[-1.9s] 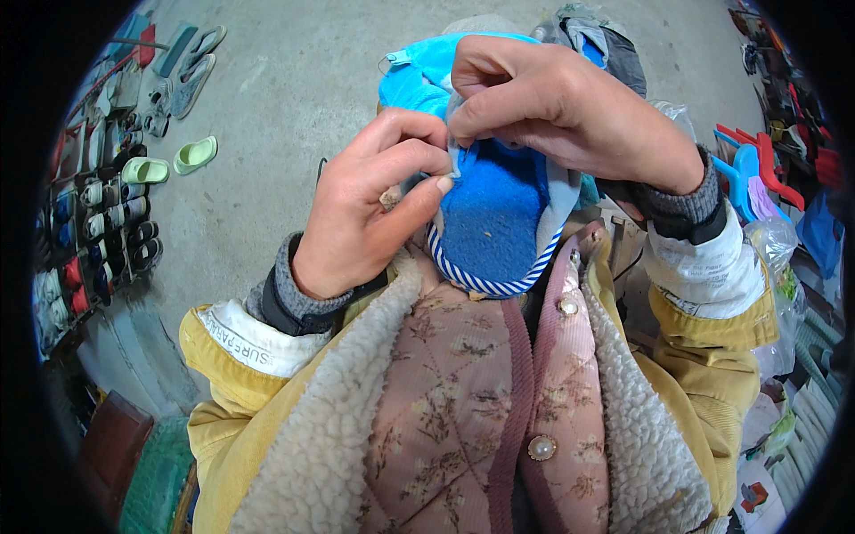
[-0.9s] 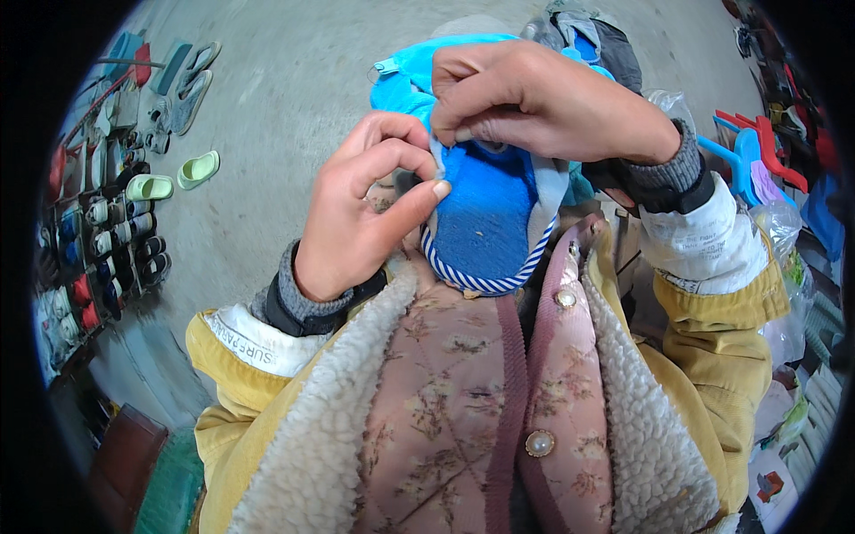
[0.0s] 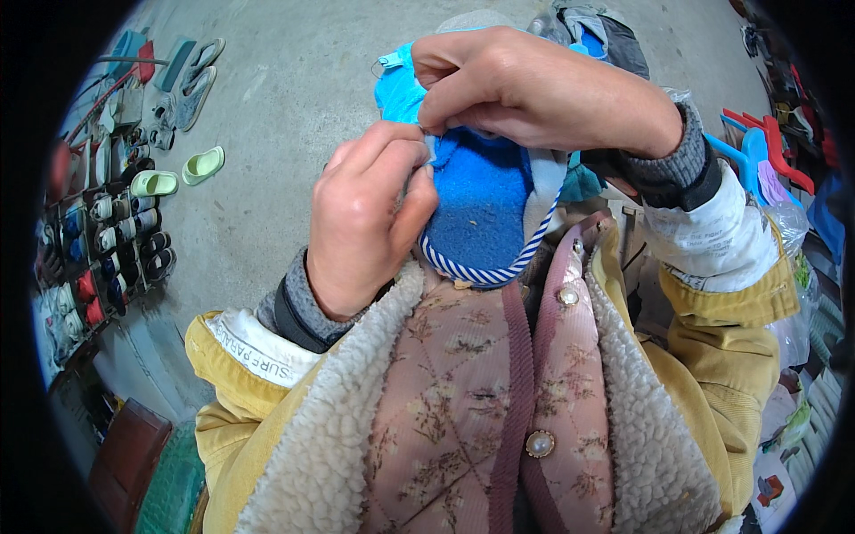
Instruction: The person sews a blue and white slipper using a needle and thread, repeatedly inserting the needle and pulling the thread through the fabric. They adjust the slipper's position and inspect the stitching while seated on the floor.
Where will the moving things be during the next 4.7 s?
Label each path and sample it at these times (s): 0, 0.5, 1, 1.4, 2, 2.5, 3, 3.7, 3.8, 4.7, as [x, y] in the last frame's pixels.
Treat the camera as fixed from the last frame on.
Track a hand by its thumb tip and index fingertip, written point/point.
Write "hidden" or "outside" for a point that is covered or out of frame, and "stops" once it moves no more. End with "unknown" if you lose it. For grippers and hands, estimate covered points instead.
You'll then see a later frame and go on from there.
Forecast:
grey and blue slipper with striped trim: [489, 163] [492, 169] [493, 176] [492, 169] [494, 158] [497, 147] stops
sewing needle with thread: [427, 135] [433, 147] [437, 160] [444, 163] hidden hidden [432, 172] [458, 186] [460, 191] [462, 223]
left hand: [423, 174]/[422, 156] [429, 177]/[423, 168] [428, 175]/[429, 172] [434, 176]/[433, 169] [425, 164]/[434, 159] [432, 167]/[431, 161] [429, 172]/[433, 165] [441, 179]/[440, 173] [441, 181]/[441, 174] [448, 192]/[433, 163]
right hand: [453, 128]/[431, 120] [459, 143]/[438, 137] [455, 157]/[450, 147] [468, 165]/[450, 144] [447, 197]/[428, 176] [472, 247]/[466, 228] [451, 204]/[441, 177] [483, 234]/[462, 212] [491, 242]/[467, 216] [485, 258]/[477, 233]

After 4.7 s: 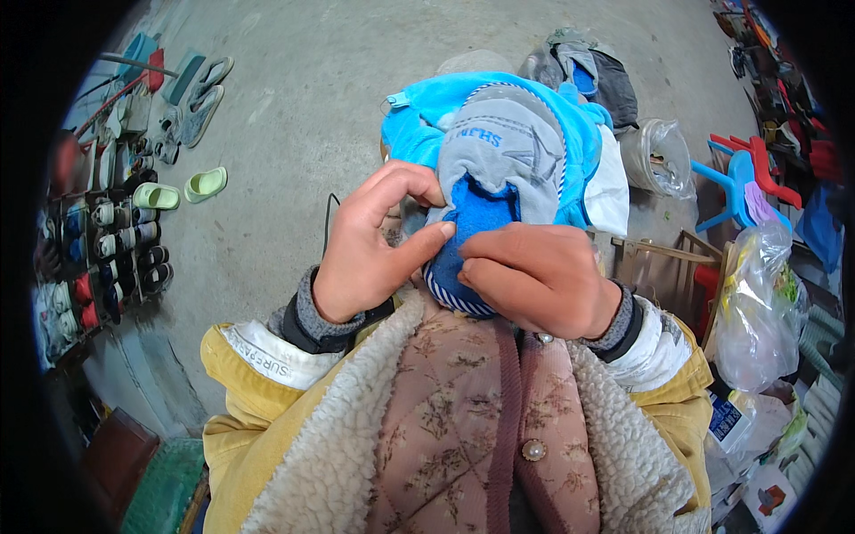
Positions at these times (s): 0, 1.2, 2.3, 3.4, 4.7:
grey and blue slipper with striped trim: [494, 188] [497, 188] [562, 80] [550, 136] [525, 144]
left hand: [447, 228]/[435, 203] [428, 221]/[412, 203] [505, 107]/[496, 66] [519, 104]/[543, 108] [539, 125]/[550, 117]
right hand: [479, 287]/[472, 265] [548, 186]/[558, 173] [569, 117]/[593, 112] [629, 88]/[610, 83] [602, 97]/[591, 96]

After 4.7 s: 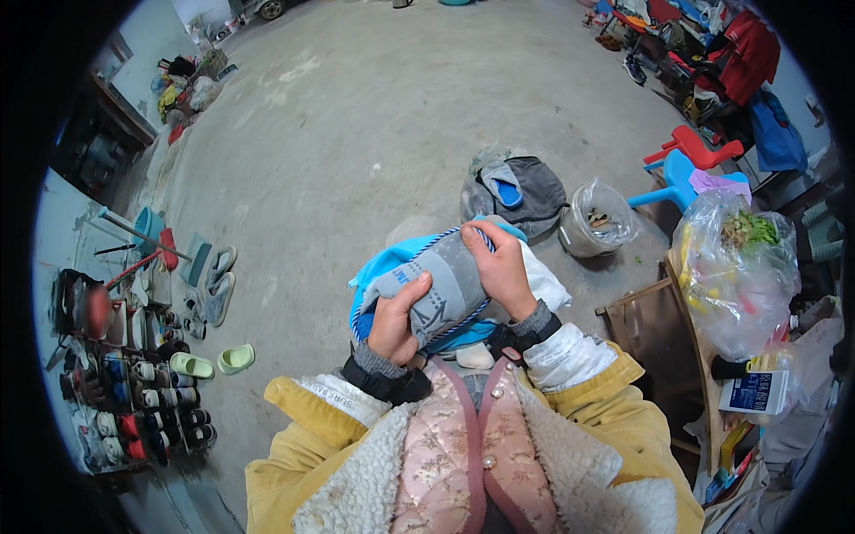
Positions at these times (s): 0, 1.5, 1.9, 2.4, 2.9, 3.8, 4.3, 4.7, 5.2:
grey and blue slipper with striped trim: [427, 286] [430, 292] [429, 292] [435, 297] [441, 299] [433, 293] [434, 294] [430, 289] [429, 286]
left hand: [423, 273]/[438, 261] [373, 261]/[442, 248] [369, 262]/[439, 247] [377, 268]/[442, 252] [370, 274]/[437, 261] [367, 269]/[436, 256] [370, 270]/[434, 256] [369, 268]/[425, 252] [402, 275]/[419, 263]
right hand: [464, 229]/[463, 229] [408, 281]/[407, 245] [413, 268]/[416, 228] [417, 287]/[415, 246] [415, 306]/[404, 264] [419, 262]/[416, 223] [425, 252]/[425, 216] [435, 243]/[438, 213] [455, 235]/[455, 237]

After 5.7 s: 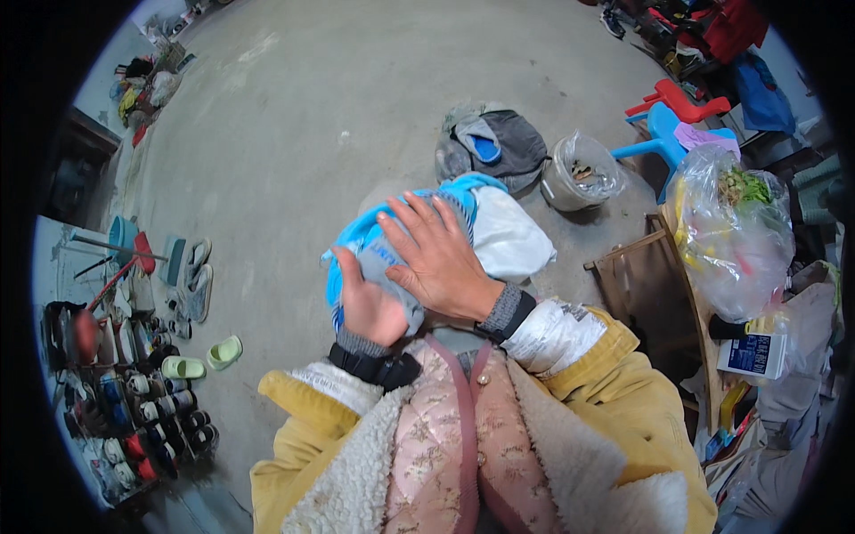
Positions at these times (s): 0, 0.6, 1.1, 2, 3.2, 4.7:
grey and blue slipper with striped trim: [401, 264] [404, 271] [406, 267] [414, 276] [413, 277] [387, 288]
left hand: [336, 247]/[398, 219] [325, 253]/[404, 226] [321, 249]/[406, 219] [355, 243]/[427, 240] [409, 268]/[415, 246] [417, 282]/[418, 244]
right hand: [382, 274]/[380, 219] [403, 287]/[385, 250] [402, 278]/[376, 246] [414, 243]/[409, 225] [447, 209]/[450, 210] [460, 223]/[447, 220]

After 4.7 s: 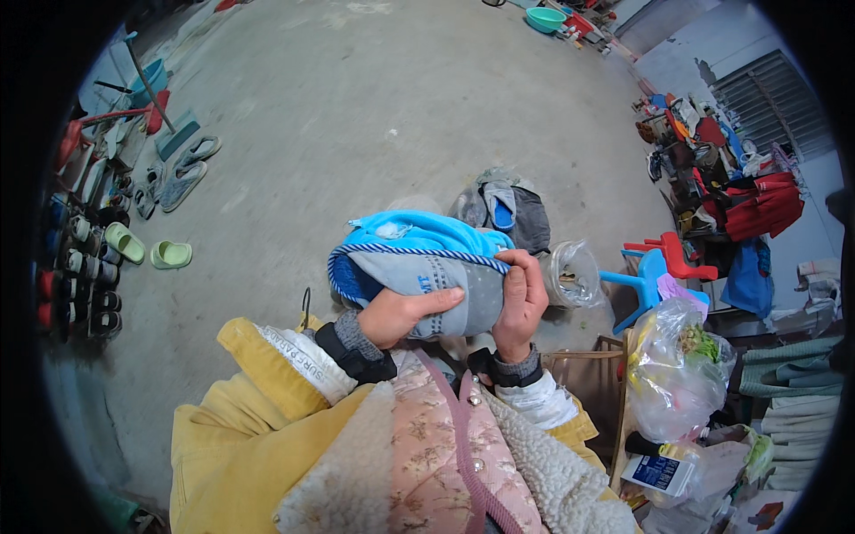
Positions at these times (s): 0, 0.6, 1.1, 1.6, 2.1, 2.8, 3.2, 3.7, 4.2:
grey and blue slipper with striped trim: [421, 284] [421, 292] [416, 287] [423, 297] [419, 297] [407, 289] [397, 290] stops
left hand: [458, 292]/[467, 263] [457, 330]/[469, 291] [454, 330]/[462, 293] [422, 317]/[448, 273] [417, 318]/[445, 274] [430, 320]/[447, 280] [451, 352]/[467, 312] [455, 345]/[468, 308] [459, 334]/[468, 299]
right hand: [511, 266]/[499, 258] [535, 274]/[491, 254] [546, 286]/[477, 265] [538, 285]/[477, 265] [533, 279]/[472, 264] [516, 325]/[468, 260] [542, 281]/[483, 236] [536, 274]/[474, 241] [536, 271]/[470, 245]

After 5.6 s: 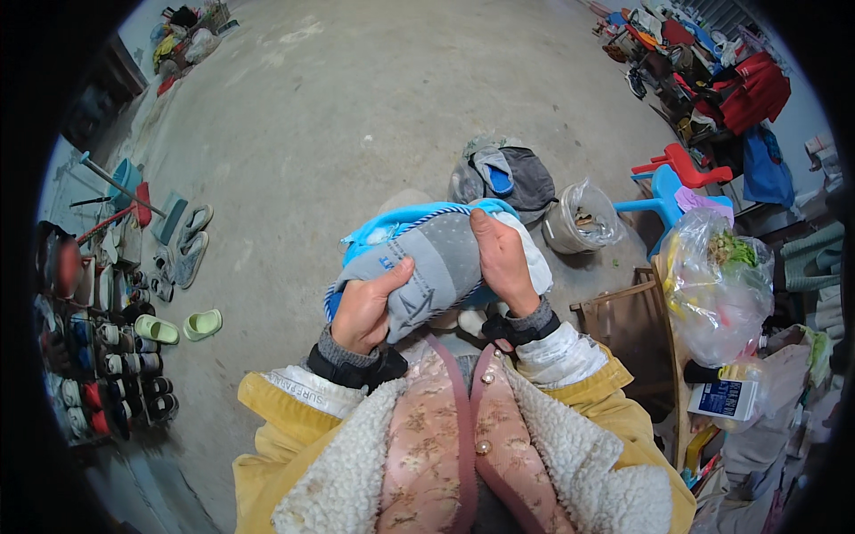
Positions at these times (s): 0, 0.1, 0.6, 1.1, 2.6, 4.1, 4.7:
grey and blue slipper with striped trim: [414, 270] [410, 270] [411, 265] [414, 267] [446, 279] [454, 282] [454, 282]
left hand: [406, 257]/[420, 243] [405, 252]/[415, 241] [394, 247]/[417, 240] [396, 246]/[424, 239] [406, 269]/[398, 251] [406, 282]/[409, 276] [410, 289]/[410, 281]
right hand: [474, 212]/[465, 235] [468, 215]/[462, 235] [466, 214]/[463, 229] [472, 209]/[469, 229] [500, 211]/[484, 228] [444, 275]/[442, 284] [448, 271]/[446, 273]

